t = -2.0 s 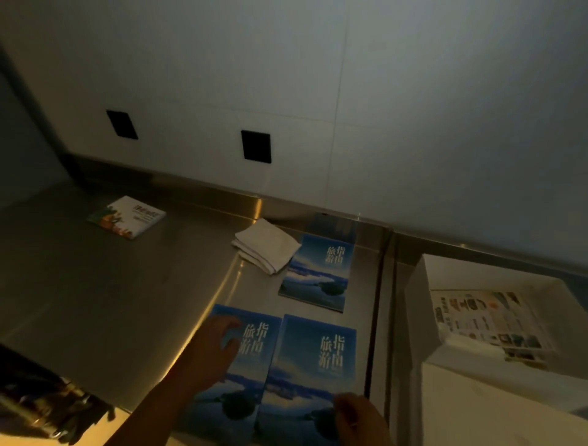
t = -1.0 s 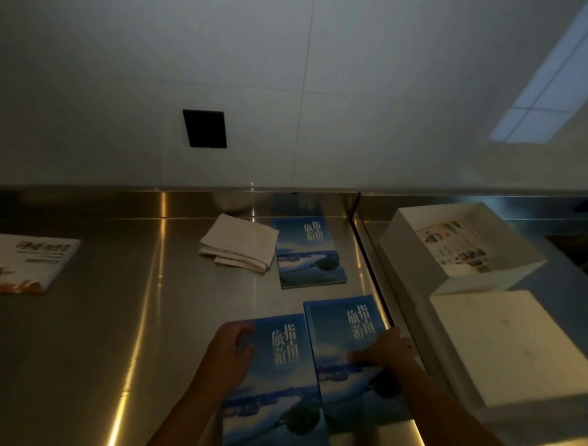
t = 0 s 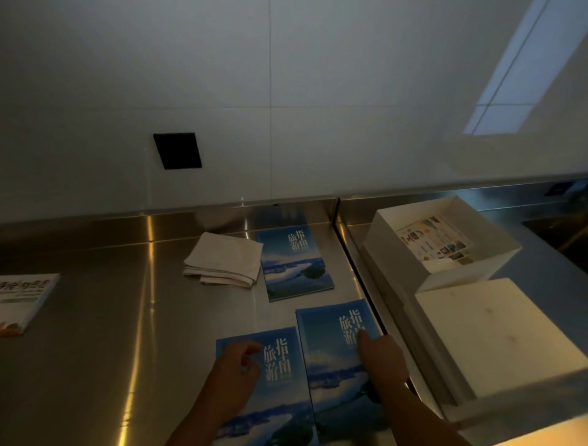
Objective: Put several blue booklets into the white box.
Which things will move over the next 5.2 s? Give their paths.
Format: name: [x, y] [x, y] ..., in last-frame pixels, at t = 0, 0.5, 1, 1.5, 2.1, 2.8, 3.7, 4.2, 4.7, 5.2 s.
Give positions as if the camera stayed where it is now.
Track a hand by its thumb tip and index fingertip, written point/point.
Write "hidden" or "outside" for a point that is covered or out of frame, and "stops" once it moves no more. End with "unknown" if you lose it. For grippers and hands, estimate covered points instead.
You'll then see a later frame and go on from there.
blue booklet: [344, 369] [348, 367] [361, 350] [429, 320] [474, 283] [496, 215] [445, 221] [441, 232] [437, 232] [437, 224]
left hand: [254, 362]/[262, 348] [274, 358]/[282, 347] [296, 312]/[298, 316] [360, 292]/[384, 301] [413, 250]/[424, 258] [460, 193]/[457, 200] [418, 193]/[408, 194] [410, 204]/[397, 202] [420, 206]/[410, 202] [415, 201]/[411, 195]
right hand: [361, 329]/[368, 347] [360, 322]/[369, 344] [381, 312]/[377, 329] [439, 271]/[430, 280] [486, 239]/[477, 253] [490, 181]/[483, 195] [413, 206]/[417, 203] [410, 219]/[405, 207] [413, 226]/[406, 213] [404, 195]/[409, 197]

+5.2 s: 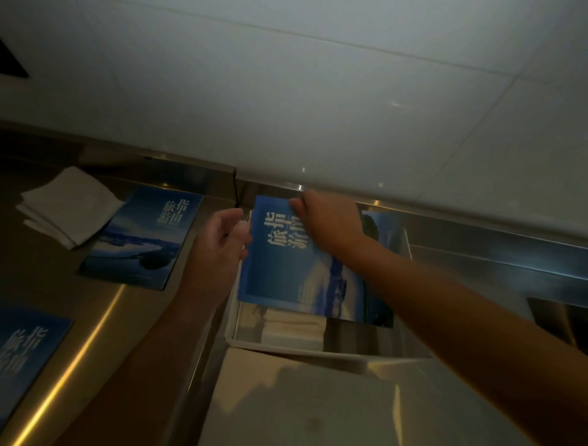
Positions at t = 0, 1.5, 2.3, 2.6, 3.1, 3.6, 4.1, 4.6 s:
blue booklet: [322, 263] [311, 279] [312, 280] [311, 284] [262, 296] stops
blue booklet: [24, 354] [24, 354] [24, 354] [24, 354] [24, 354] [24, 354] [35, 375] [71, 401]
left hand: [243, 223]/[247, 210] [258, 238]/[259, 221] [256, 270]/[255, 247] [177, 310]/[178, 285] outside outside outside outside
right hand: [294, 201]/[306, 207] [301, 320]/[284, 283] [303, 310]/[312, 269] [295, 292]/[311, 248] [51, 393]/[80, 342] outside outside outside/[2, 335]

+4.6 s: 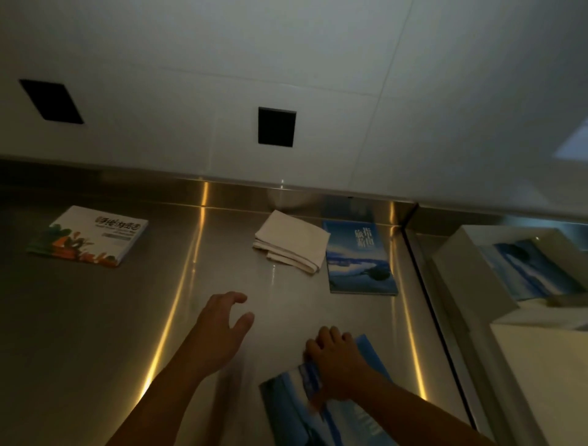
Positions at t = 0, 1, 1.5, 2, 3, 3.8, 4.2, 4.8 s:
blue booklet: [333, 405] [336, 409] [413, 379] [526, 350] outside [533, 267] [501, 270] [512, 273]
left hand: [251, 309]/[247, 291] [273, 323]/[271, 302] [334, 330]/[331, 308] [454, 324]/[445, 305] [538, 280]/[526, 265] [532, 279]/[521, 266] [509, 283]/[495, 271] [518, 279]/[510, 265]
right hand: [311, 410]/[311, 342] [321, 378]/[340, 371] [400, 319]/[419, 333] [520, 287]/[529, 308] [574, 215]/[578, 226] [510, 231]/[526, 240] [484, 241]/[484, 236] [544, 307]/[509, 268]

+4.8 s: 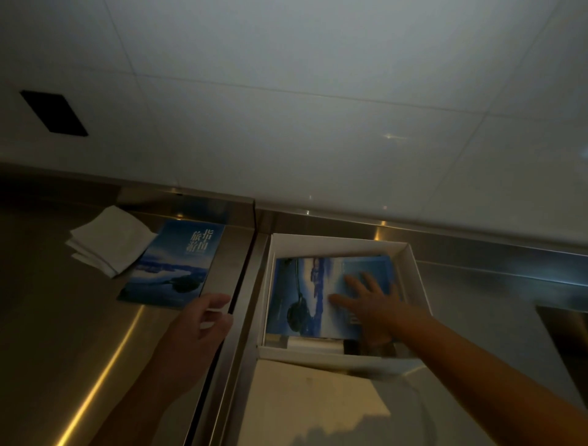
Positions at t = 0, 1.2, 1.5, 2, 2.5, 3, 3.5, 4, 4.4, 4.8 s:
blue booklet: [331, 297] [346, 291] stops
blue booklet: [174, 263] [174, 263] [174, 263] [174, 263] [171, 262] [193, 267] [200, 269] [198, 270] [209, 295] [199, 303]
left hand: [229, 311]/[232, 292] [75, 338]/[84, 316] [11, 332]/[22, 313] outside [56, 279]/[68, 259] [61, 277]/[74, 260] [69, 274]/[81, 258] [65, 273]/[77, 257] [70, 285]/[81, 267] [58, 317]/[69, 295]
right hand: [354, 344]/[327, 291] [259, 424]/[249, 406] [138, 405]/[112, 395] [201, 395]/[195, 405] [160, 263]/[184, 260] [162, 266]/[217, 260] [189, 248]/[222, 252] [201, 235]/[212, 254] [214, 267]/[230, 287] [213, 277]/[214, 293]

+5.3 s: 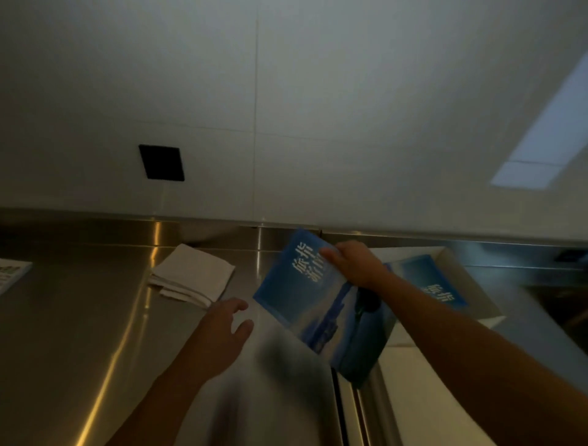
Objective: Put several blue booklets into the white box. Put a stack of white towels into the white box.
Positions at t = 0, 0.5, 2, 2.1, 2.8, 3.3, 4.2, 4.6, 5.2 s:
blue booklet: [329, 308] [419, 283] [398, 295] [392, 295] [396, 296] [391, 296] [405, 281] stops
left hand: [251, 316]/[248, 297] [319, 310]/[311, 289] [382, 290]/[372, 277] [380, 290]/[370, 277] [378, 285]/[363, 271] [386, 290]/[370, 276] [283, 376]/[271, 359] [222, 378]/[214, 357] [139, 318]/[138, 301]
right hand: [321, 247]/[329, 265] [420, 232]/[415, 235] [384, 255]/[398, 264] [377, 256]/[386, 263] [407, 319]/[384, 290] [406, 327]/[379, 303] [382, 340]/[374, 325] [333, 413]/[326, 401] [209, 323]/[213, 310]

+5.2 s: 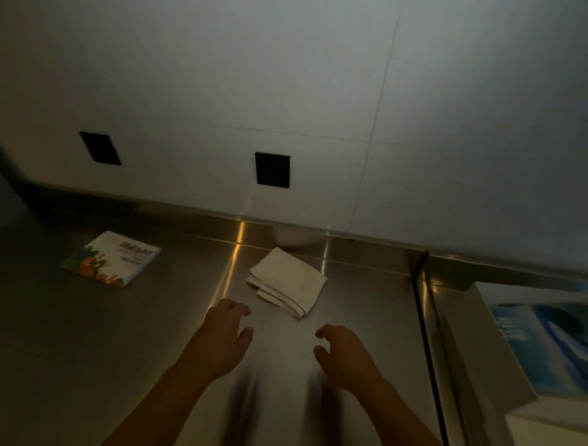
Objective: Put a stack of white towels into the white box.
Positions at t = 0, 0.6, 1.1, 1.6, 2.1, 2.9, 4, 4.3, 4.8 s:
stack of folded white towels: [287, 281] [280, 280] [288, 296] [285, 328] [388, 331] outside [523, 332] [516, 336] [516, 336]
left hand: [252, 324]/[251, 306] [229, 287]/[234, 274] [223, 291]/[228, 280] [232, 297]/[238, 286] [317, 298]/[310, 277] [503, 345]/[477, 317] [516, 345]/[490, 319] [539, 349]/[513, 324] [510, 381]/[481, 353]
right hand: [313, 341]/[314, 326] [288, 276]/[303, 264] [283, 292]/[291, 276] [274, 291]/[292, 308] [367, 284]/[384, 306] [564, 300]/outside [507, 324]/[509, 290] [516, 343]/[511, 306] [514, 342]/[508, 307]

